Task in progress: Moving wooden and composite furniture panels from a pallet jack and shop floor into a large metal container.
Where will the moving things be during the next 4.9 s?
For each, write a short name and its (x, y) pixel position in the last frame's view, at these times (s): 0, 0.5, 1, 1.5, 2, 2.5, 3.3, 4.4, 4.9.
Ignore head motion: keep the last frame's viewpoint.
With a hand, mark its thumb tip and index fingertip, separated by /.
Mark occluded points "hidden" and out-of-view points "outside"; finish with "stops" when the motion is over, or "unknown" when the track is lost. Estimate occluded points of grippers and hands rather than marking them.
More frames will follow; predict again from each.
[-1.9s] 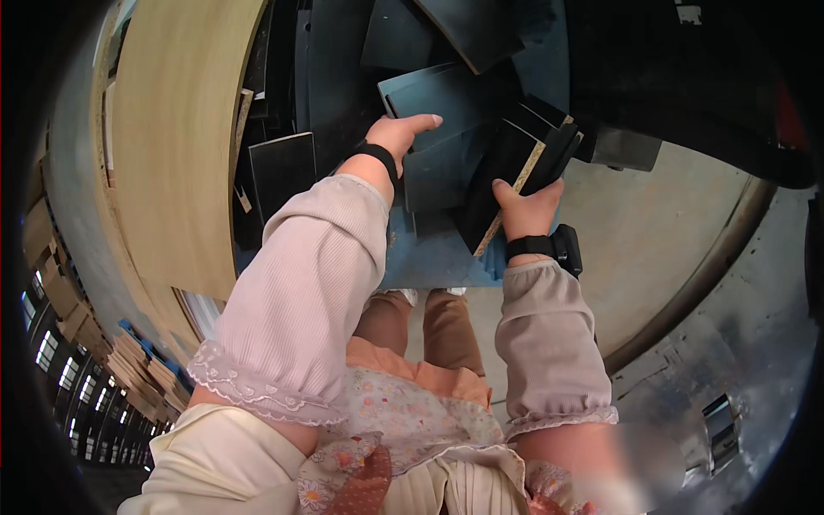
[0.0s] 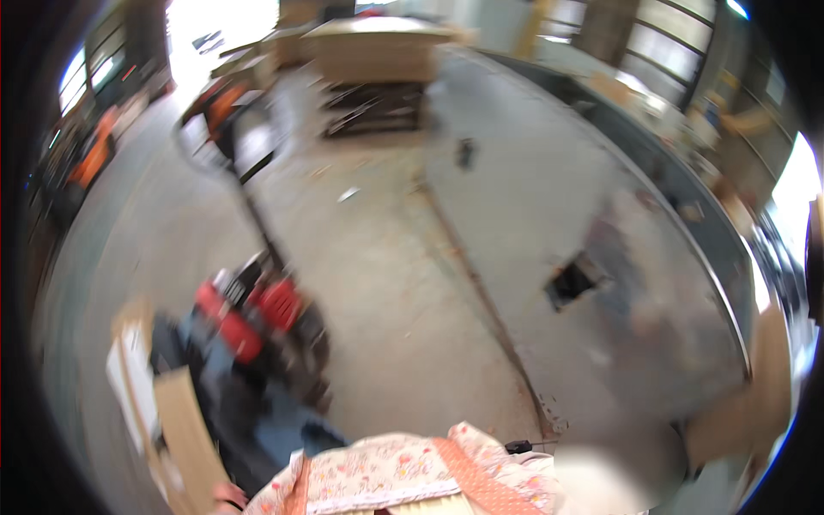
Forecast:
bunch of dark rectangular panels: hidden (248, 404) (248, 404) (245, 403) (225, 394) (228, 392) (239, 415) (448, 349) hidden
small black panel with raw edge: hidden (247, 378) (247, 378) (247, 378) (250, 378) (240, 375) (249, 402) (495, 314) hidden
left hand: (229, 478)/(234, 469) (275, 514)/(276, 512) (256, 434)/(245, 437) (259, 409)/(250, 420) (227, 397)/(222, 401) (226, 394)/(223, 400) (247, 423)/(247, 421) (411, 385)/(424, 359) (452, 402)/(446, 391)
right hand: (470, 452)/(474, 448) (329, 411)/(330, 398) (256, 394)/(265, 379) (255, 384)/(266, 379) (262, 377)/(262, 370) (254, 379)/(254, 370) (265, 411)/(262, 405) (488, 350)/(480, 344) (547, 357)/(532, 355)

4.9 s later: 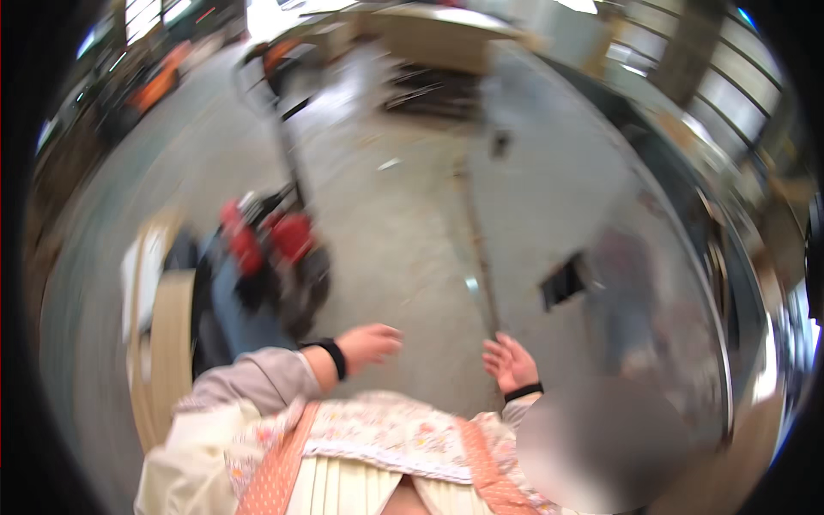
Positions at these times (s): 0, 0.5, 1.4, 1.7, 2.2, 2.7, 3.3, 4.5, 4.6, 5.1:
large light wood panel: (171, 348) (171, 348) (176, 358) (160, 353) (176, 249) (494, 122) hidden hidden hidden hidden
left hand: (396, 345)/(399, 338) outside (183, 406)/(187, 404) (160, 399)/(164, 393) (179, 399)/(185, 381) (256, 317)/(287, 303) (201, 449)/(202, 449) (192, 374)/(192, 384) (193, 374)/(194, 382) (198, 384)/(199, 389)
right hand: (511, 341)/(499, 336) (395, 306)/(396, 308) (200, 382)/(212, 387) (179, 374)/(181, 365) (179, 360)/(176, 334) (458, 206)/(456, 214) (316, 393)/(320, 393) (214, 367)/(228, 364) (210, 362)/(225, 358) (207, 341)/(218, 344)

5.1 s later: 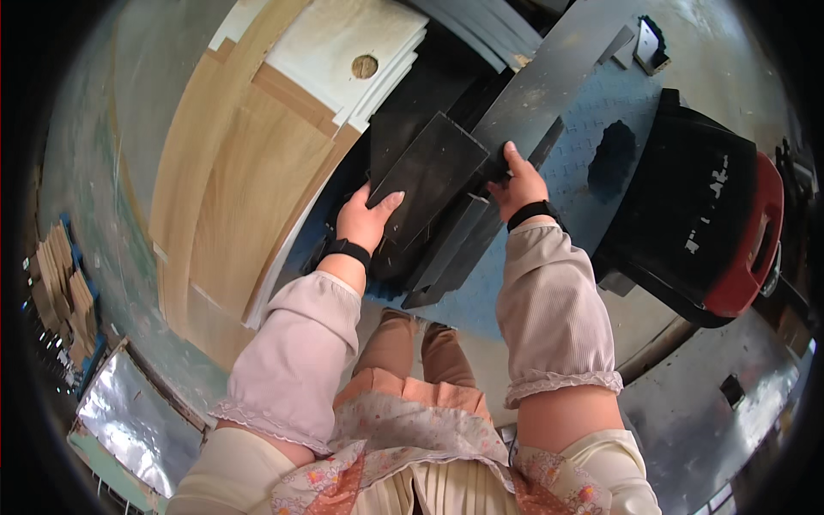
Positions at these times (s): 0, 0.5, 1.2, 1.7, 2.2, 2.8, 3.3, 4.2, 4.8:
stack of small black panels: (427, 178) (419, 181) (430, 217) (407, 233) (547, 454) outside hidden hidden hidden
long black panels with corner holes: (470, 238) (470, 238) (470, 238) (470, 238) (470, 238) (470, 238) (470, 238) (484, 224) (516, 236)
left hand: (401, 196)/(381, 183) (399, 198)/(395, 190) (393, 238)/(367, 196) (388, 247)/(388, 214) (479, 436)/(486, 387) outside (470, 428)/(452, 396) (439, 317)/(426, 289) (369, 230)/(344, 232)
right hand: (511, 149)/(506, 156) (462, 232)/(472, 230) (469, 213)/(454, 208) (411, 246)/(414, 211) (507, 438)/(493, 395) outside (571, 483)/(576, 472) (444, 254)/(484, 245) (489, 284)/(497, 267)

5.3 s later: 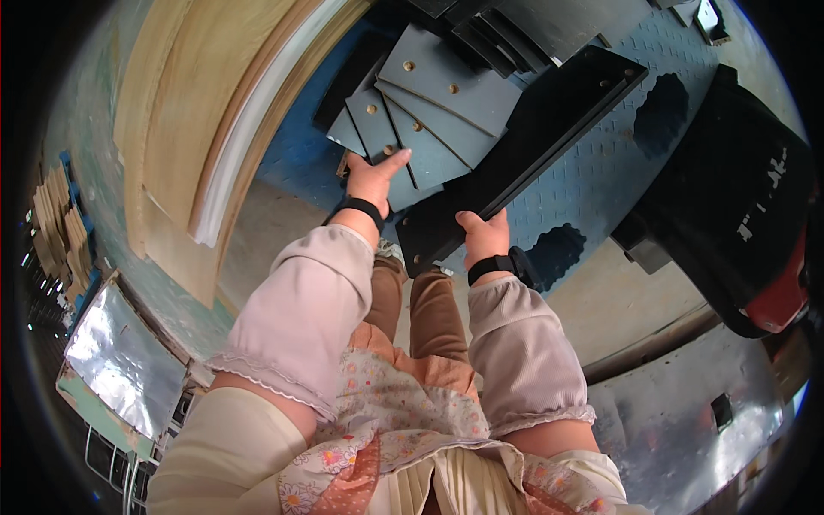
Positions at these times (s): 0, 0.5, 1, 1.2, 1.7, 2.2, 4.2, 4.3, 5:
long black panels with corner holes: (528, 154) (508, 169) (494, 197) (497, 211) (497, 256) (561, 454) hidden hidden hidden
bunch of small dark drilled panels: (397, 148) (390, 143) (386, 149) (399, 178) (416, 247) (513, 503) hidden hidden hidden
stack of dark panels with two holes: (447, 88) (436, 80) (433, 78) (434, 78) (432, 121) stops
left hand: (403, 150)/(371, 137) (386, 155)/(383, 138) (370, 178)/(375, 156) (372, 206)/(383, 180) (380, 263)/(392, 230) (446, 465)/(472, 428) (275, 245)/(289, 236) (256, 234)/(276, 225) (95, 198)/(64, 202)
right hand: (462, 212)/(478, 195) (471, 231)/(481, 202) (464, 272)/(472, 233) (456, 301)/(465, 260) (442, 336)/(450, 300) (484, 465)/(500, 439) (535, 313)/(541, 302) (516, 307)/(520, 298) (277, 463)/(241, 432)

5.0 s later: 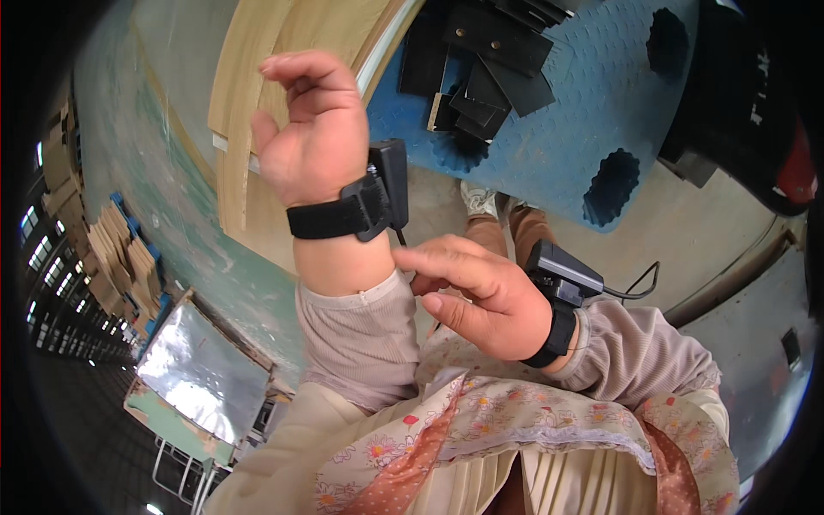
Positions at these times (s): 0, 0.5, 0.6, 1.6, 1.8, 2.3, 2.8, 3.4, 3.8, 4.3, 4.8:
stack of dark panels with two holes: (497, 54) (497, 54) (497, 54) (497, 54) (497, 54) (497, 54) (497, 54) (497, 54) (497, 54) (495, 54) (505, 75)
left hand: (257, 107)/(261, 74) (220, 100)/(225, 73) (225, 104)/(231, 74) (209, 120)/(216, 94) (212, 124)/(219, 99) (217, 131)/(226, 105) (202, 133)/(203, 116) (212, 110)/(215, 102) (428, 96)/(435, 91) (480, 88)/(454, 77) (503, 92)/(470, 95)
right hand: (434, 297)/(407, 254) (407, 268)/(396, 251) (405, 267)/(400, 255) (385, 313)/(344, 280) (378, 318)/(341, 287) (390, 315)/(358, 283) (403, 294)/(382, 274) (388, 273)/(386, 257) (533, 144)/(531, 152) (535, 47)/(548, 50) (528, 88)/(546, 83)

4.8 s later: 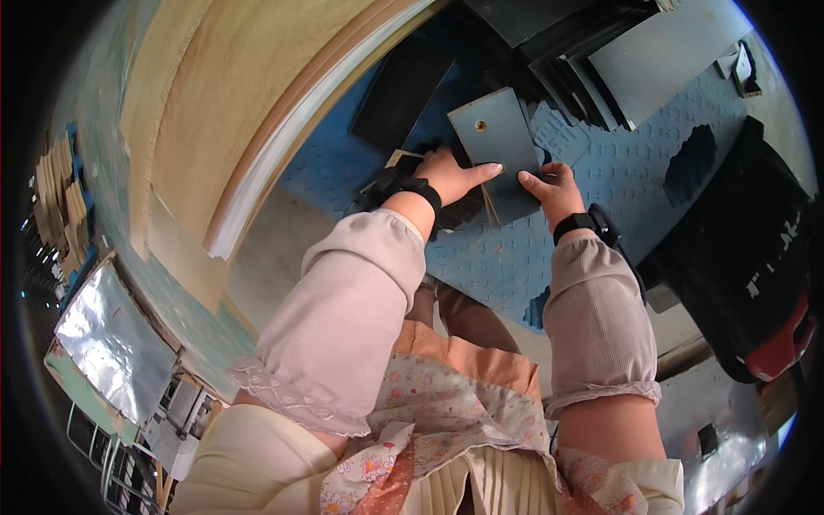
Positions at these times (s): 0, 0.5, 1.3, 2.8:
stack of dark panels with two holes: (497, 148) (480, 156) (304, 270) (263, 341)
plain dark rectangular panels: (402, 90) (402, 90) (420, 104) (494, 268)
left hand: (487, 172)/(444, 154) (484, 183)/(464, 170) (341, 308)/(334, 275) (341, 338)/(347, 294)
right hand: (519, 174)/(540, 169) (515, 177)/(546, 174) (398, 175)/(400, 176) (499, 311)/(491, 275)

